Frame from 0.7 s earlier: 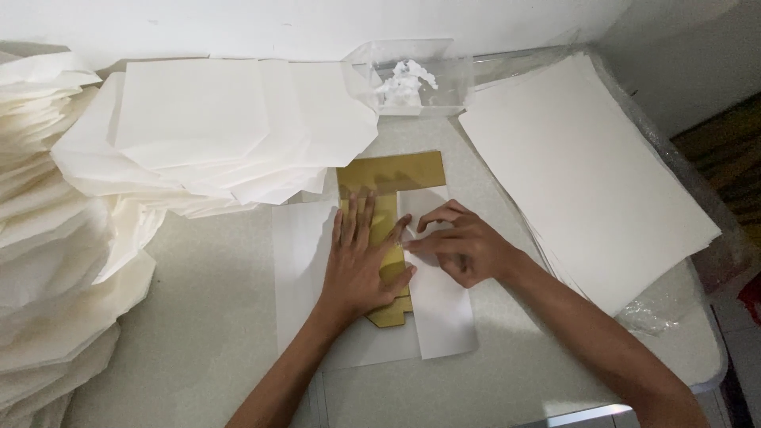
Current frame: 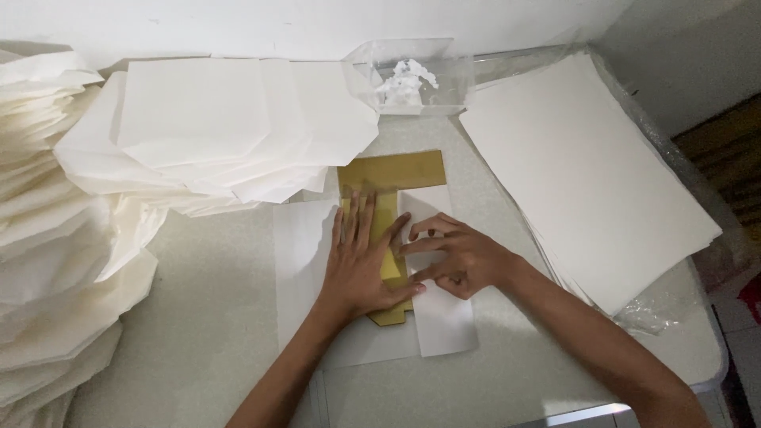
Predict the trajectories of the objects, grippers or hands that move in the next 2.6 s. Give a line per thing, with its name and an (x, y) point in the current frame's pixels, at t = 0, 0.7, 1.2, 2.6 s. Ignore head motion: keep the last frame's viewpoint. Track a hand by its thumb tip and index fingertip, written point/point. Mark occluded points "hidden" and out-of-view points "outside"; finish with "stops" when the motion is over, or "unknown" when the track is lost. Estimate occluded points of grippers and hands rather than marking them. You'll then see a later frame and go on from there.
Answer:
left hand: (428, 294)/(410, 214) (398, 250)/(411, 214) (387, 243)/(410, 215) (395, 246)/(405, 213)
right hand: (430, 267)/(413, 284) (431, 250)/(415, 266) (427, 285)/(413, 302) (399, 119)/(395, 88)

